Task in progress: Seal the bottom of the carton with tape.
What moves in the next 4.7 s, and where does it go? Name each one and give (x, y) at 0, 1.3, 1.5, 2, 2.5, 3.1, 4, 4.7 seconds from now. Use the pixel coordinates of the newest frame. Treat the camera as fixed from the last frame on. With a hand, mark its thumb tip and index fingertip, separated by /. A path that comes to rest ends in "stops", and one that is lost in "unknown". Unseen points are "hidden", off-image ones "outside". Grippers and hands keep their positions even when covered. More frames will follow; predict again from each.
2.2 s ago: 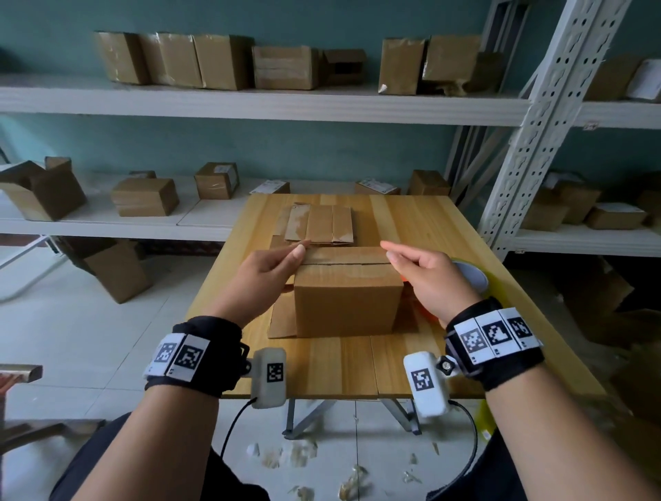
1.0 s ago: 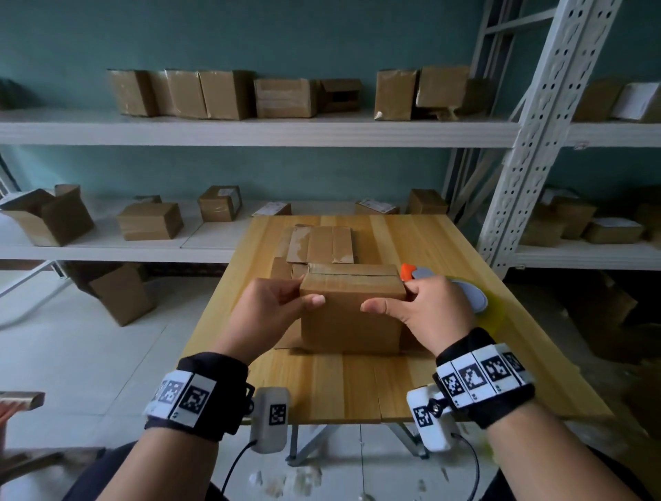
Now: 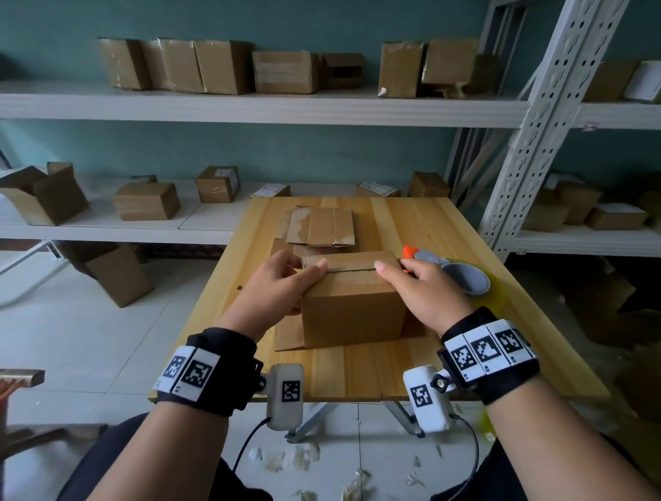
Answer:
left hand: (326, 258)/(310, 270) (338, 249)/(319, 267) (311, 244)/(318, 264) (324, 256)/(327, 257) (326, 246)/(323, 237) (325, 251)/(331, 241) (321, 252)/(307, 251) (320, 260)/(313, 258)
right hand: (376, 259)/(398, 277) (358, 253)/(387, 255) (388, 250)/(381, 250) (368, 283)/(377, 275) (343, 270)/(369, 280) (354, 305)/(351, 261) (366, 294)/(352, 266) (389, 265)/(384, 257)

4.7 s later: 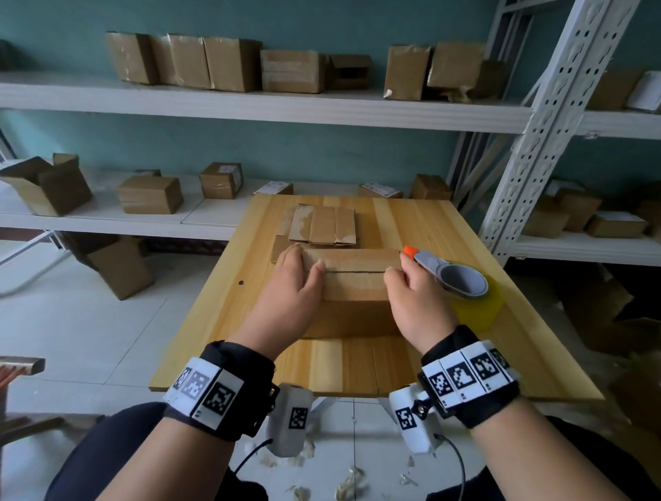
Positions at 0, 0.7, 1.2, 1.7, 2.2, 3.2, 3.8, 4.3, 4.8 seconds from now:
brown cardboard carton: (352, 292) (340, 280) (328, 297) (332, 298) (330, 299) (331, 298) stops
left hand: (322, 256)/(315, 254) (295, 241)/(293, 233) (311, 240)/(299, 240) (312, 238)/(316, 232) (306, 239)/(316, 229) (311, 238)/(307, 235) (311, 237)/(297, 239) (315, 240)/(299, 237) (321, 246)/(303, 237)
right hand: (390, 264)/(385, 256) (368, 246)/(377, 255) (335, 278)/(371, 291) (333, 293)/(348, 251) (335, 293)/(346, 254) (330, 306)/(338, 265) (335, 292)/(342, 272) (343, 274)/(361, 270) (339, 286)/(348, 249)

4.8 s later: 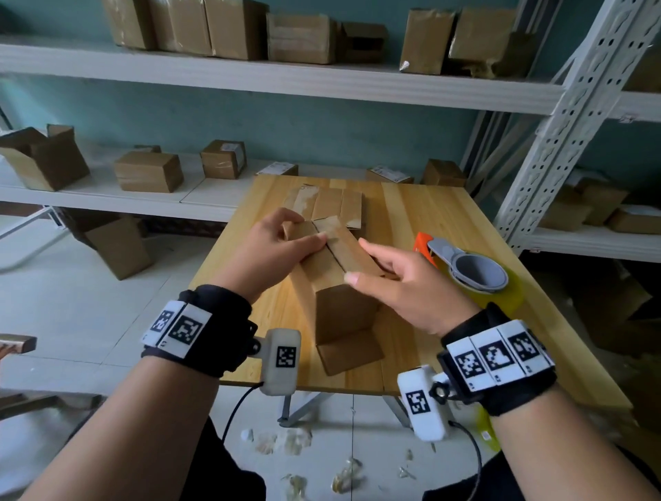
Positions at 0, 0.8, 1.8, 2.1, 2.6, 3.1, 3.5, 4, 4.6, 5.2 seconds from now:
brown cardboard carton: (335, 281) (334, 278) (346, 241) (347, 237) (349, 232) (358, 209) (378, 228) (367, 228) (352, 248) (351, 259)
left hand: (326, 228)/(307, 218) (302, 221)/(285, 260) (283, 193)/(293, 229) (279, 208)/(289, 221) (299, 190)/(315, 212) (320, 204)/(311, 183) (350, 223)/(348, 210) (297, 207)/(324, 211) (273, 191)/(309, 209) (212, 186)/(244, 215)
right hand: (346, 273)/(357, 233) (381, 237)/(379, 230) (407, 230)/(403, 235) (405, 234)/(413, 208) (402, 235)/(406, 217) (444, 209)/(418, 218) (458, 211)/(417, 227) (450, 200)/(426, 205) (426, 210)/(409, 211) (472, 208)/(452, 222)

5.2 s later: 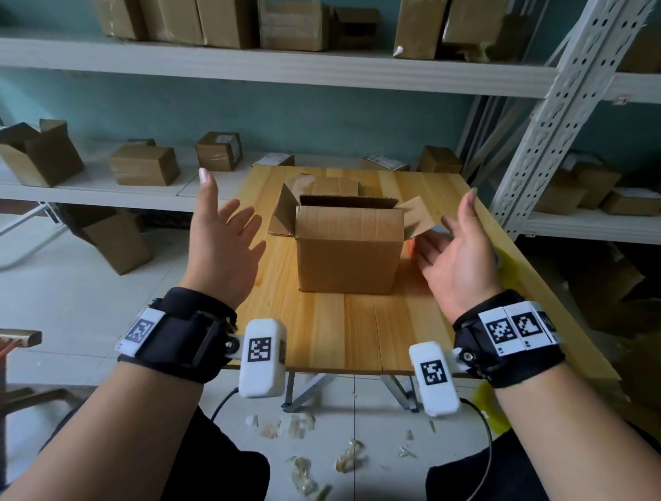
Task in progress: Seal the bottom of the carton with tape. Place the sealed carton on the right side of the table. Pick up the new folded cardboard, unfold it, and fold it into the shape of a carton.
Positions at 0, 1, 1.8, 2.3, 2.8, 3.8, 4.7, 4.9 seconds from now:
brown cardboard carton: (348, 245) (348, 245) (416, 138) (429, 161) (437, 174) stops
left hand: (210, 175)/(242, 204) (215, 192)/(248, 207) (357, 87)/(367, 118) unknown
right hand: (464, 191)/(446, 206) (461, 192)/(434, 212) (490, 83)/(476, 103) unknown

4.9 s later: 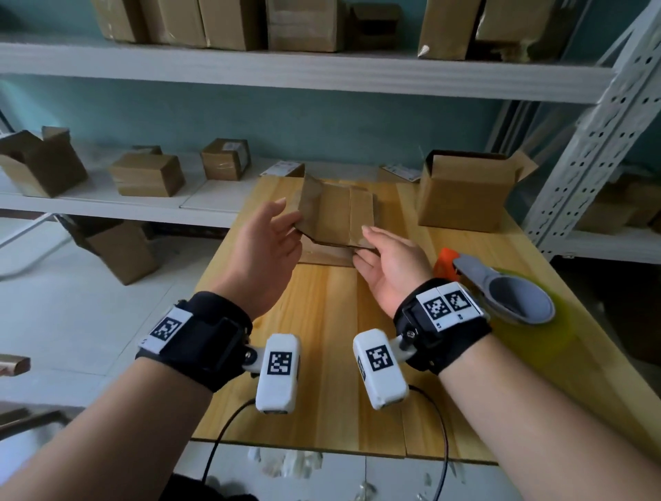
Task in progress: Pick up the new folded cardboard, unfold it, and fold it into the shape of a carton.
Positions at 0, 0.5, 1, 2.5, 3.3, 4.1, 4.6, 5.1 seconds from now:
foldable cardboard box with tape marks: (337, 215) (364, 215) (364, 255) (344, 270) (384, 285) (390, 287) (392, 301) (394, 289)
left hand: (288, 202)/(302, 211) (318, 246)/(338, 250) (312, 225)/(323, 237) (298, 242)/(281, 245) (341, 297)/(342, 275) (354, 301)/(345, 278) (359, 326)/(345, 293) (361, 313)/(352, 265)
right hand: (360, 233)/(362, 230) (374, 259)/(388, 261) (403, 275)/(427, 268) (404, 293)/(401, 271) (422, 307)/(439, 288) (421, 318)/(439, 283) (426, 336)/(450, 280) (420, 332)/(447, 257)

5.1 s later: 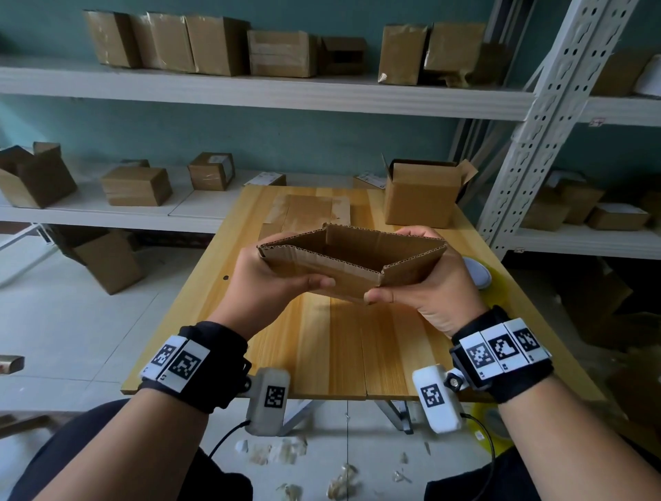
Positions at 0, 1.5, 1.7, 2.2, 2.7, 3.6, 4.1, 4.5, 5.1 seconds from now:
foldable cardboard box with tape marks: (352, 262) (345, 273) (344, 273) (348, 280) stops
left hand: (327, 283)/(320, 245) (332, 292)/(307, 224) (333, 298)/(309, 228) (316, 241)/(323, 236) (298, 245)/(318, 245) (298, 236)/(300, 243) (302, 246)/(303, 249) (305, 248)/(307, 247) (311, 239)/(312, 249)
right hand: (373, 294)/(395, 238) (366, 297)/(385, 224) (364, 298)/(380, 232) (369, 283)/(380, 237) (402, 251)/(385, 251) (396, 250)/(382, 251) (397, 272)/(393, 255) unknown

